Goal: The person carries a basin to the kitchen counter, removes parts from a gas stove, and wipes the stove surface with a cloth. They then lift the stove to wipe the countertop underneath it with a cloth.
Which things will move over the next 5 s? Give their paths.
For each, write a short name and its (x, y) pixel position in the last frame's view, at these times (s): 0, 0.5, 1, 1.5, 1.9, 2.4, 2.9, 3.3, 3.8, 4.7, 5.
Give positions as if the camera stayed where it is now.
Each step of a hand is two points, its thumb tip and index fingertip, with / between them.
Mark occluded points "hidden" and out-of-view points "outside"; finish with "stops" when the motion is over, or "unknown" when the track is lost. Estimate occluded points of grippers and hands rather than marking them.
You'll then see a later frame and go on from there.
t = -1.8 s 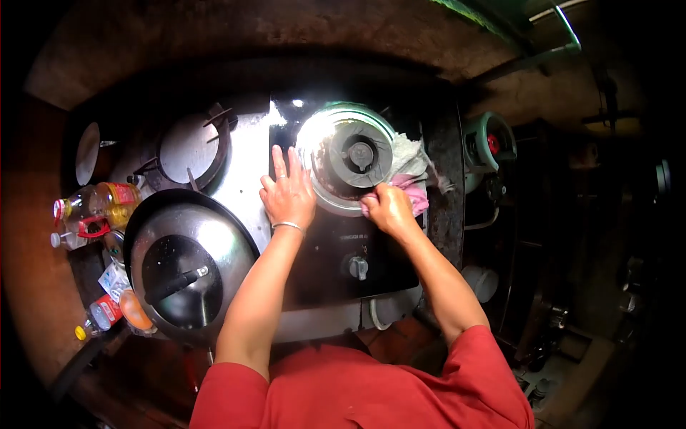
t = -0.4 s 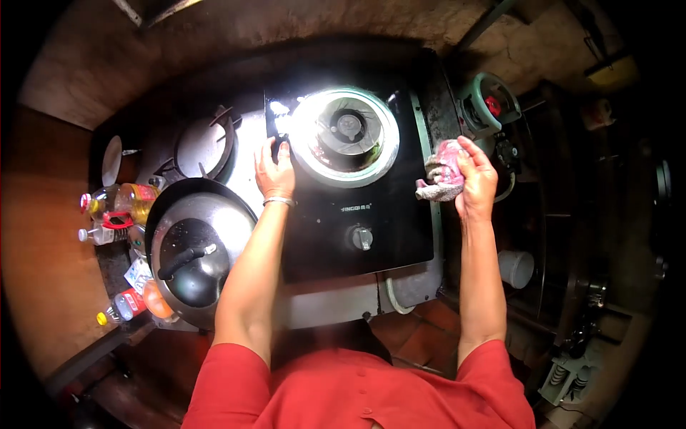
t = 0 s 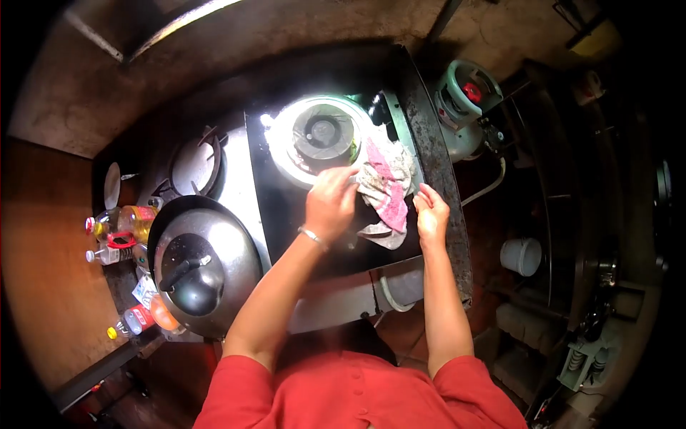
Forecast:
pink and white cloth: (386, 188) (379, 193) (319, 196) (312, 195) (282, 128) (277, 118) (266, 158) (297, 113) (317, 90) (284, 119) (265, 132)
left hand: (354, 186)/(356, 169) (359, 189)/(358, 178) (293, 178)/(296, 167) (286, 181)/(297, 171) (272, 123)/(277, 108) (268, 108)/(262, 100) (263, 145)/(249, 132) (307, 104)/(316, 88) (299, 112)/(314, 101) (274, 102)/(277, 89) (265, 138)/(257, 124)
right hand: (414, 196)/(419, 183) (398, 221)/(408, 204) (396, 224)/(403, 208) stops

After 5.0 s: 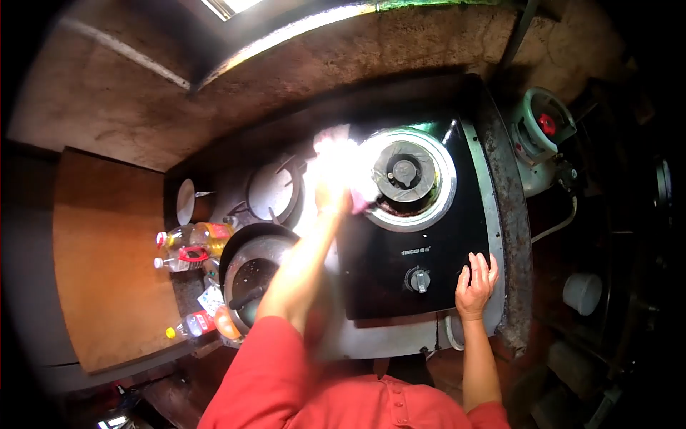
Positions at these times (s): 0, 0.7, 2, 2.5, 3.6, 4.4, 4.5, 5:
pink and white cloth: (345, 166) (366, 192) (480, 275) (438, 242) (449, 230) (452, 224) (453, 220) (450, 212)
left hand: (345, 172)/(337, 157) (354, 186)/(345, 168) (374, 270)/(367, 255) (386, 228)/(378, 204) stops
right hand: (467, 269)/(472, 255) (467, 269)/(472, 256) (484, 274)/(486, 270) (439, 197)/(440, 195) (439, 170)/(439, 168) (432, 147)/(432, 148) (436, 155)/(438, 156) (428, 146)/(428, 147)

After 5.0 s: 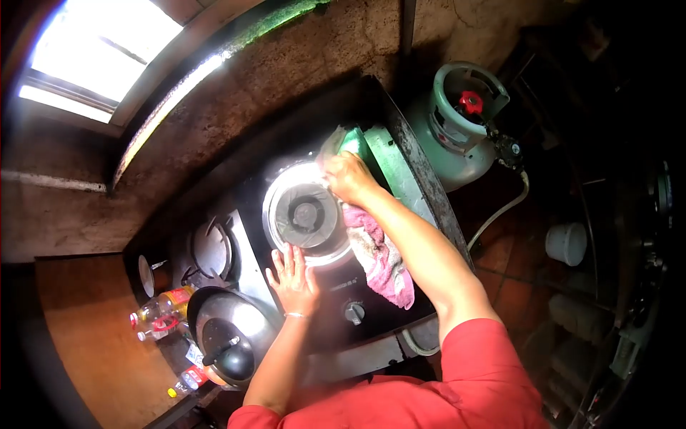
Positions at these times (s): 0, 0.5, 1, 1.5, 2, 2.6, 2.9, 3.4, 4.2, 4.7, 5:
pink and white cloth: (370, 238) (376, 238) (380, 238) (380, 238) (382, 263) (366, 267) (386, 261) (383, 264) (374, 273) (296, 299) (336, 285)
left hand: (310, 268)/(295, 248) (310, 268)/(294, 248) (309, 268)/(294, 248) (309, 267)/(295, 246) (308, 266)/(294, 245) (309, 265)/(294, 244) (309, 265)/(294, 244) (308, 265)/(293, 244) (298, 267)/(288, 249) (222, 277)/(231, 272) (320, 268)/(319, 261)
right hand: (329, 176)/(330, 177) (323, 173)/(320, 169) (339, 182)/(338, 180) (348, 201)/(348, 199) (350, 224)/(349, 222) (346, 231)/(348, 232) (335, 247)/(339, 248) (333, 251)/(334, 251) (316, 256)/(321, 256) (317, 297)/(316, 282) (385, 266)/(390, 249)

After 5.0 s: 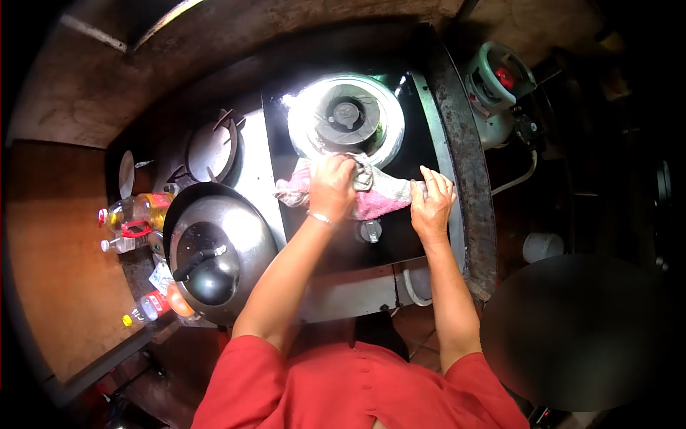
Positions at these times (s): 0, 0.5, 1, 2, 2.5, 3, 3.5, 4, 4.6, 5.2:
pink and white cloth: (362, 193) (349, 176) (340, 174) (318, 156) (321, 160) (321, 159) (327, 171) (334, 173) (312, 141) (306, 132)
left hand: (348, 172)/(351, 162) (320, 154)/(318, 145) (317, 150)/(318, 145) (304, 125)/(309, 115) (307, 127)/(310, 119) (305, 132)/(310, 121) (307, 141)/(307, 135) (317, 151)/(318, 147) (306, 104)/(311, 95) (319, 90)/(321, 84)
right hand: (414, 185)/(422, 169) (406, 193)/(412, 177) (406, 193)/(407, 180) (406, 194)/(405, 184) stops

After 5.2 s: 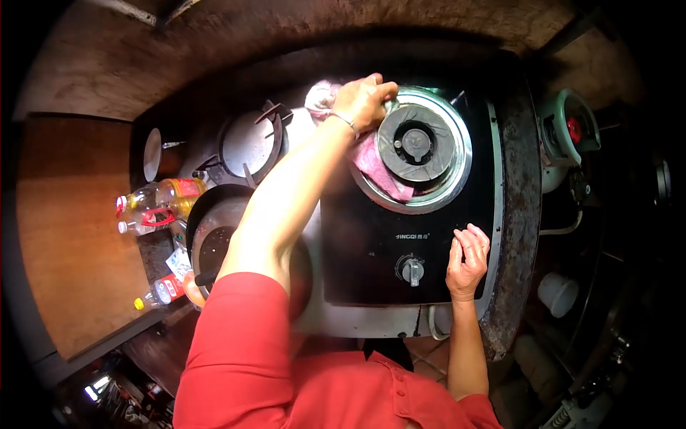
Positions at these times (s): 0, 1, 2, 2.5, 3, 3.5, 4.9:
pink and white cloth: (364, 150) (409, 243) (450, 219) (435, 213) (467, 227) (481, 227) hidden
left hand: (387, 104)/(390, 98) (469, 237)/(468, 232) (353, 182)/(344, 163) (352, 181)/(345, 164) (350, 181)/(345, 163) (351, 182)/(346, 162) (350, 178)/(348, 158)
right hand: (457, 241)/(457, 233) (472, 243)/(472, 229) (399, 199)/(399, 192) (378, 186)/(382, 190) (429, 189)/(431, 189) (438, 189)/(439, 186) (422, 102)/(412, 93)

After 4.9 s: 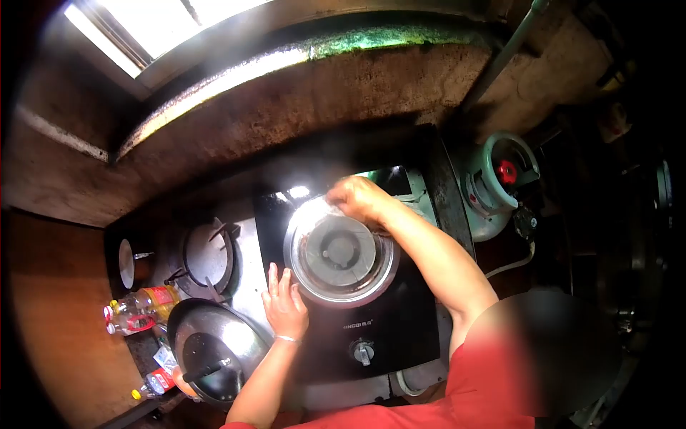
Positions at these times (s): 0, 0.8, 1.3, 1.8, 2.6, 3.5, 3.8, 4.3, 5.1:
pink and white cloth: hidden (384, 220) (381, 218) (370, 213) (385, 204) (383, 220) (365, 203) (318, 202) (412, 258)
left hand: (292, 287)/(287, 271) (292, 284)/(286, 267) (290, 280)/(285, 263) (290, 280)/(284, 262) (290, 277)/(284, 260) (290, 278)/(284, 259) (290, 279)/(284, 260) (290, 278)/(285, 264) (282, 271)/(264, 268)
right hand: (343, 206)/(333, 200) (365, 209)/(354, 208) (337, 208)/(339, 203) (356, 204)/(360, 202) (397, 201)/(398, 195) (396, 252)/(390, 232) (380, 218)/(368, 199) (282, 228)/(277, 199) (427, 298)/(432, 284)

